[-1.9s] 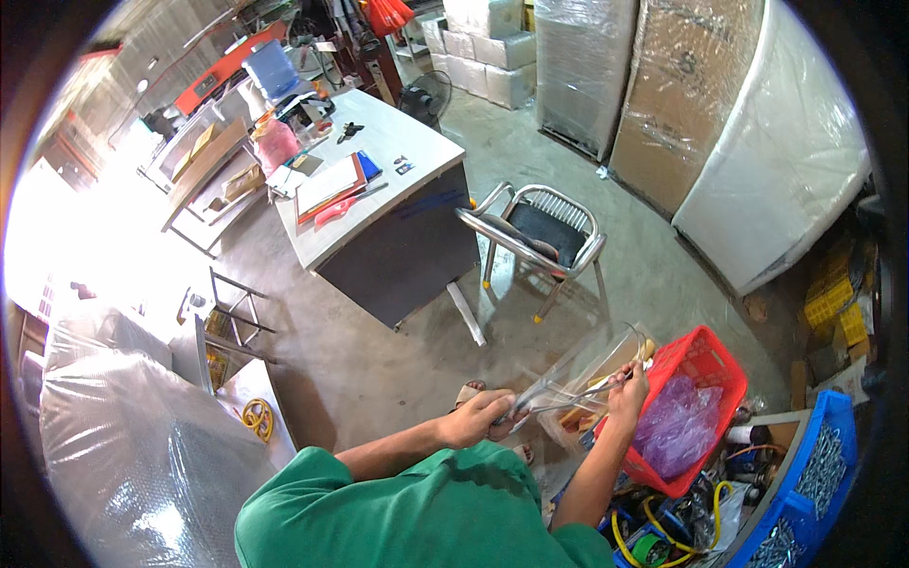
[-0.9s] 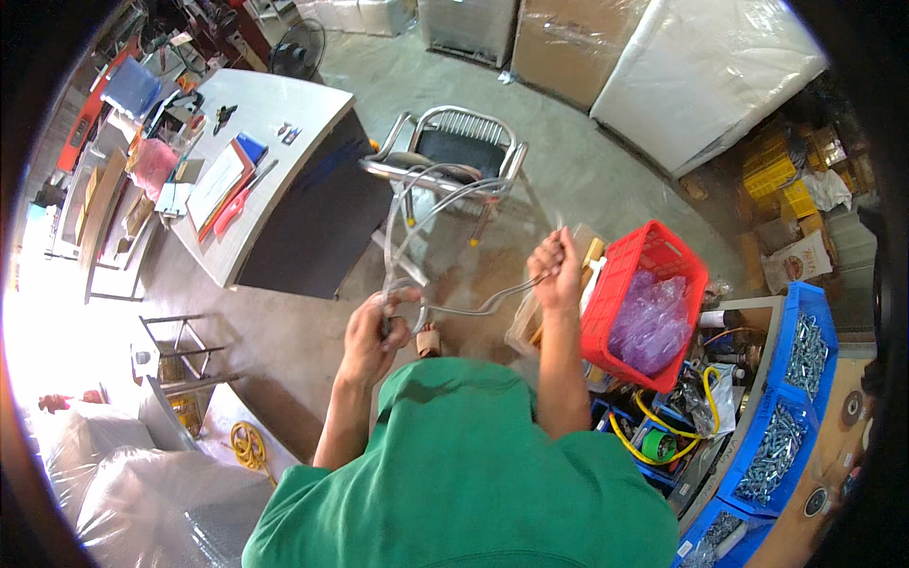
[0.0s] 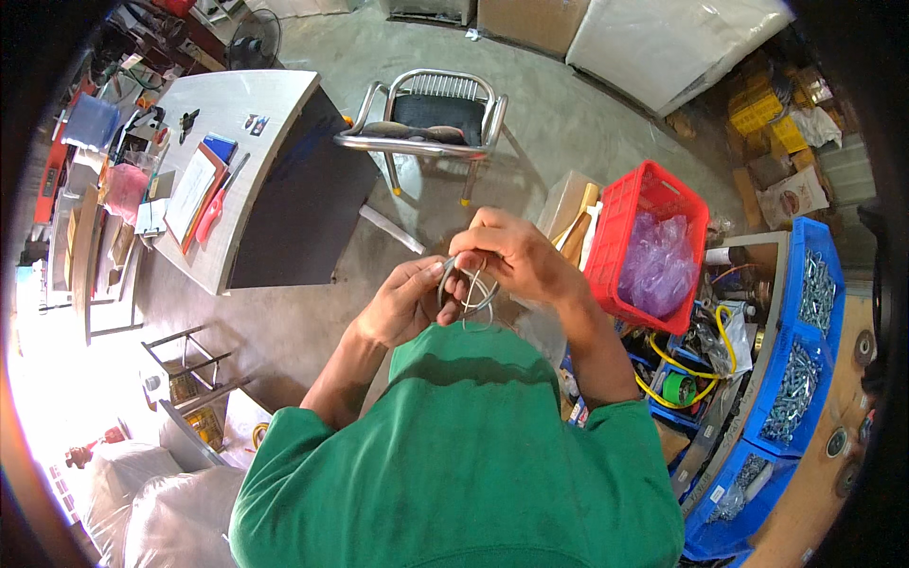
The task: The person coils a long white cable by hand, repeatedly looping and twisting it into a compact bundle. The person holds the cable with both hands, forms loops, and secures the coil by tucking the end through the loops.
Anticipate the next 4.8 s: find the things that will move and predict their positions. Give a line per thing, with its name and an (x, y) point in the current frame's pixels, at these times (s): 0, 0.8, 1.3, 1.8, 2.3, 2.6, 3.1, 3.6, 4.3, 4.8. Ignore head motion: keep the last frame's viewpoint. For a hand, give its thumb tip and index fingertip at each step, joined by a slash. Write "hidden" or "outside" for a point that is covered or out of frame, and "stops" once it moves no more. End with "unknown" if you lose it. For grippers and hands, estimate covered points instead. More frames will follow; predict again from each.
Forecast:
long white cable: (470, 288) (510, 330) (541, 299) (546, 268) (346, 65) hidden hidden hidden hidden outside
left hand: (435, 259)/(458, 283) (476, 304)/(493, 340) (503, 314)/(536, 330) (501, 265)/(520, 303) (263, 56)/(305, 58) unknown
right hand: (459, 265)/(461, 255) (504, 308)/(513, 287) (547, 286)/(572, 262) (552, 228)/(552, 208) (479, 309)/(471, 307) (510, 340)/(489, 342) (532, 372)/(531, 363) (488, 40)/outside (495, 57)/(433, 90) (477, 287)/(473, 291)

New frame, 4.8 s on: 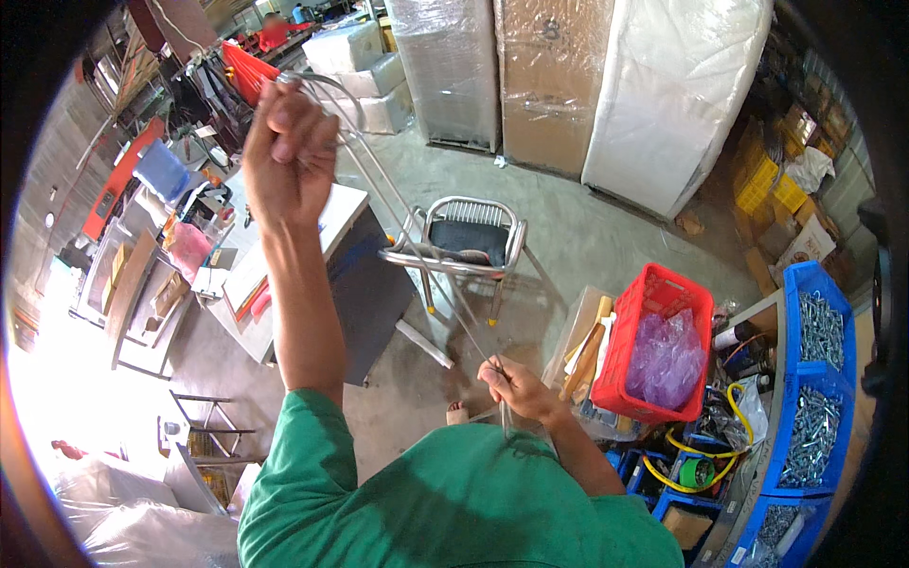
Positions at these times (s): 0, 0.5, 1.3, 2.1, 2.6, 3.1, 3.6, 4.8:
long white cable: (330, 99) (336, 154) (523, 344) (380, 173) (338, 96) (429, 206) (496, 285) (502, 340)
left hand: (260, 88)/(278, 92) (342, 148)/(358, 155) (518, 381)/(501, 379) (313, 177)/(311, 190) (268, 95)/(274, 103) (376, 171)/(385, 199) (454, 244)/(461, 296) (479, 268)/(474, 326)
right hand: (484, 372)/(482, 377) (570, 425)/(564, 437) (782, 252)/(793, 242) (535, 414)/(522, 386) (564, 437)/(508, 435) (572, 427)/(575, 410) (503, 314)/(584, 201) (493, 303)/(494, 302)

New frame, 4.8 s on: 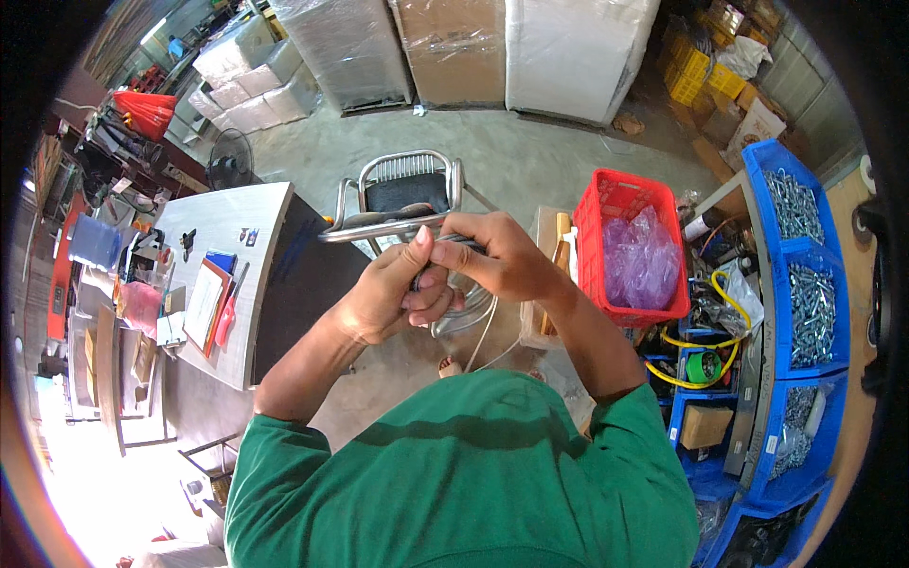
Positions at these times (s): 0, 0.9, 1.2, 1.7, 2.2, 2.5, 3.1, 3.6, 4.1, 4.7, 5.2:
long white cable: (462, 291) (439, 239) (373, 175) (289, 74) (157, 112) (271, 134) (377, 198) (309, 207) (252, 318) (267, 354) (282, 373)
left hand: (412, 221)/(426, 285) (367, 198)/(374, 238) (285, 149)/(286, 183) (204, 81)/(202, 111) (99, 148)/(107, 171) (212, 144)/(236, 156) (297, 170)/(301, 204) (215, 206)/(223, 245) (281, 368)/(251, 369) (272, 386)/(252, 399) (280, 393)/(262, 414)
right hand: (439, 254)/(441, 252) (473, 214)/(441, 210) (454, 287)/(437, 274) (454, 320)/(450, 308) (475, 282)/(472, 295) (474, 334)/(475, 327) (508, 178)/(571, 125) (397, 221)/(405, 239) (503, 249)/(522, 230) (561, 186)/(588, 169) (582, 188)/(604, 173)

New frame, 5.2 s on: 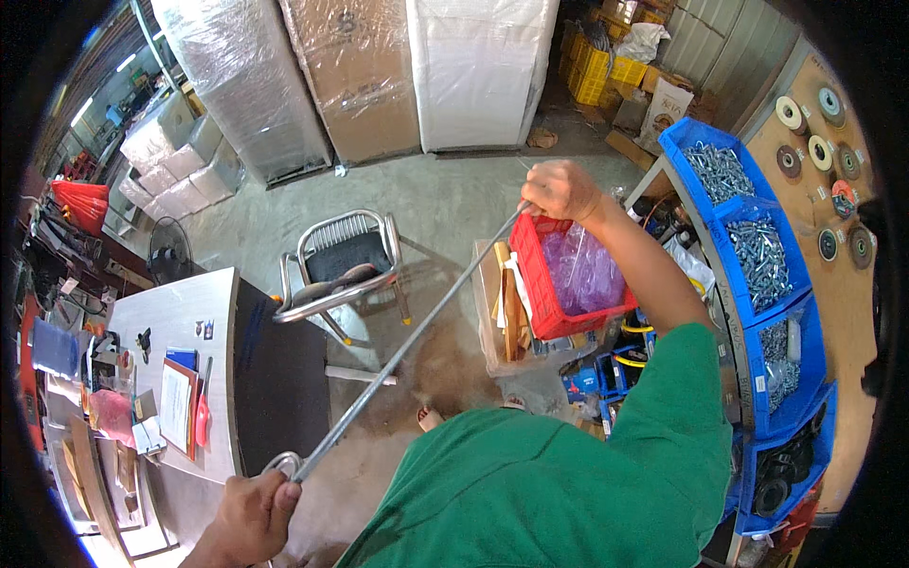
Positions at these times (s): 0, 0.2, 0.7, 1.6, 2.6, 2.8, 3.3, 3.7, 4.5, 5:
long white cable: (291, 464) (292, 469) (262, 440) (337, 342) (345, 330) (325, 332) (227, 342) (334, 384) (392, 392) (414, 391)
left hand: (295, 484)/(281, 508) (295, 487)/(282, 516) (266, 460)/(258, 485) (261, 339)/(292, 385) (379, 365)/(356, 361) (360, 364)/(330, 359) (280, 381)/(243, 371) (301, 374)/(320, 408) (321, 380)/(350, 422) (344, 370)/(370, 417)
right hand: (520, 213)/(538, 194) (518, 195)/(538, 176) (491, 215)/(500, 196) (338, 302)/(315, 286) (435, 383)/(432, 383) (454, 356)/(455, 357) (527, 305)/(522, 312) (520, 246)/(522, 264) (425, 266)/(421, 278) (426, 258)/(422, 269)

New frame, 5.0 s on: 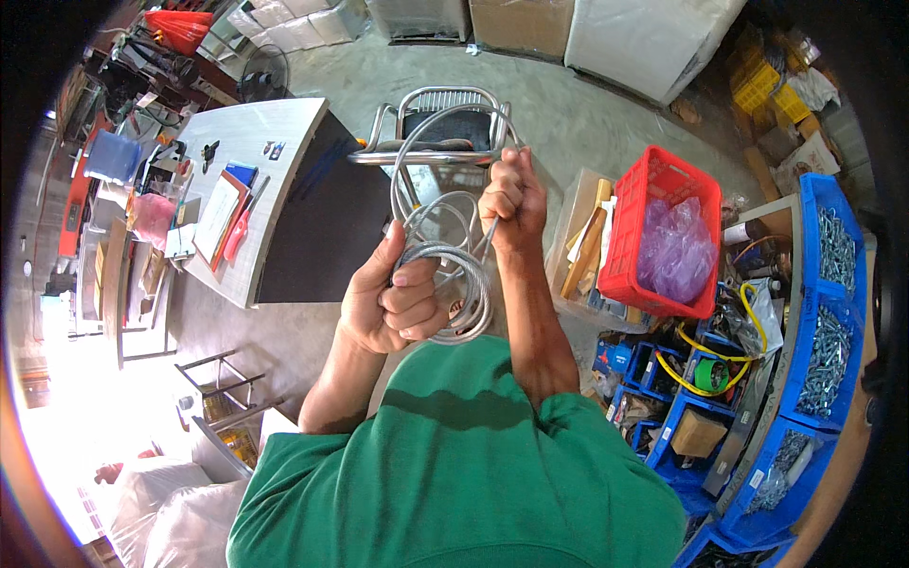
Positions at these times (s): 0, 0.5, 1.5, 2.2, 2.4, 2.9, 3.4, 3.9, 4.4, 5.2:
long white cable: (452, 277) (470, 277) (502, 256) (508, 249) (502, 254) (493, 277) (508, 277) (497, 277) (486, 240) (493, 240)
left hand: (386, 220)/(388, 280) (412, 213)/(416, 270) (456, 207)/(461, 250) (465, 201)/(470, 247) (461, 205)/(460, 251) (472, 223)/(464, 274) (484, 245)/(481, 294) (471, 251)/(480, 295) (474, 247)/(482, 282) (458, 201)/(470, 235)
right hand: (528, 151)/(519, 157) (531, 168)/(517, 168) (585, 139)/(552, 138) (593, 117)/(561, 122) (564, 120)/(542, 133) (544, 146)/(521, 152) (492, 179)/(472, 195) (502, 196)/(484, 212) (514, 247)/(493, 254) (645, 276)/(657, 281)

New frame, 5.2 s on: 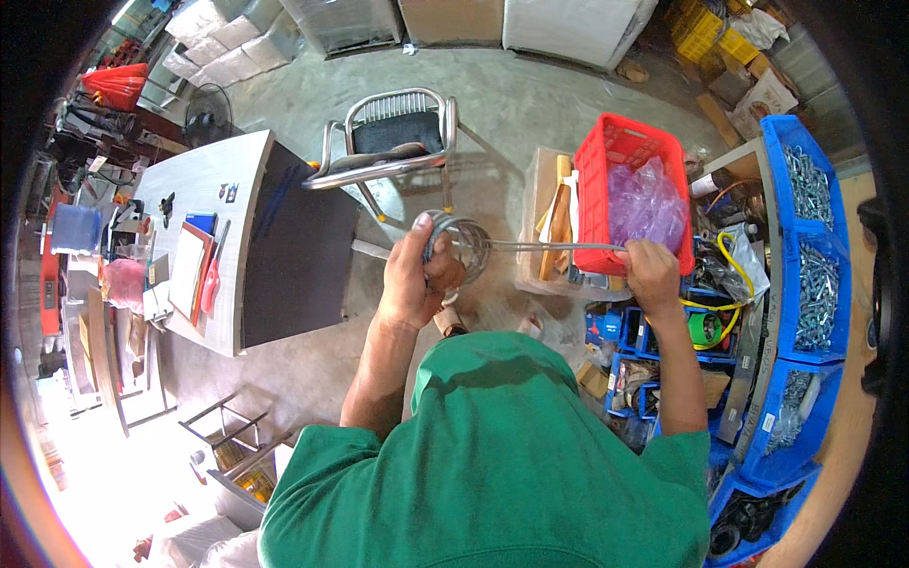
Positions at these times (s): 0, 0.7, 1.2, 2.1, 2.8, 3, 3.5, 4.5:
long white cable: (460, 247) (412, 271) (396, 236) (413, 229) (448, 202) (442, 199) (409, 225) (443, 237)
left hand: (418, 217)/(436, 250) (352, 240)/(370, 286) (346, 223)/(372, 264) (361, 200)/(378, 248) (400, 189)/(427, 243) (385, 179)/(405, 231) (357, 192)/(362, 242) (400, 191)/(410, 241)
right hand: (620, 251)/(632, 254) (711, 245)/(716, 243) (594, 291)/(603, 244) (511, 248)/(556, 261) (466, 255)/(491, 242) (495, 236)/(499, 240) (618, 249)/(615, 251) (502, 186)/(482, 151)

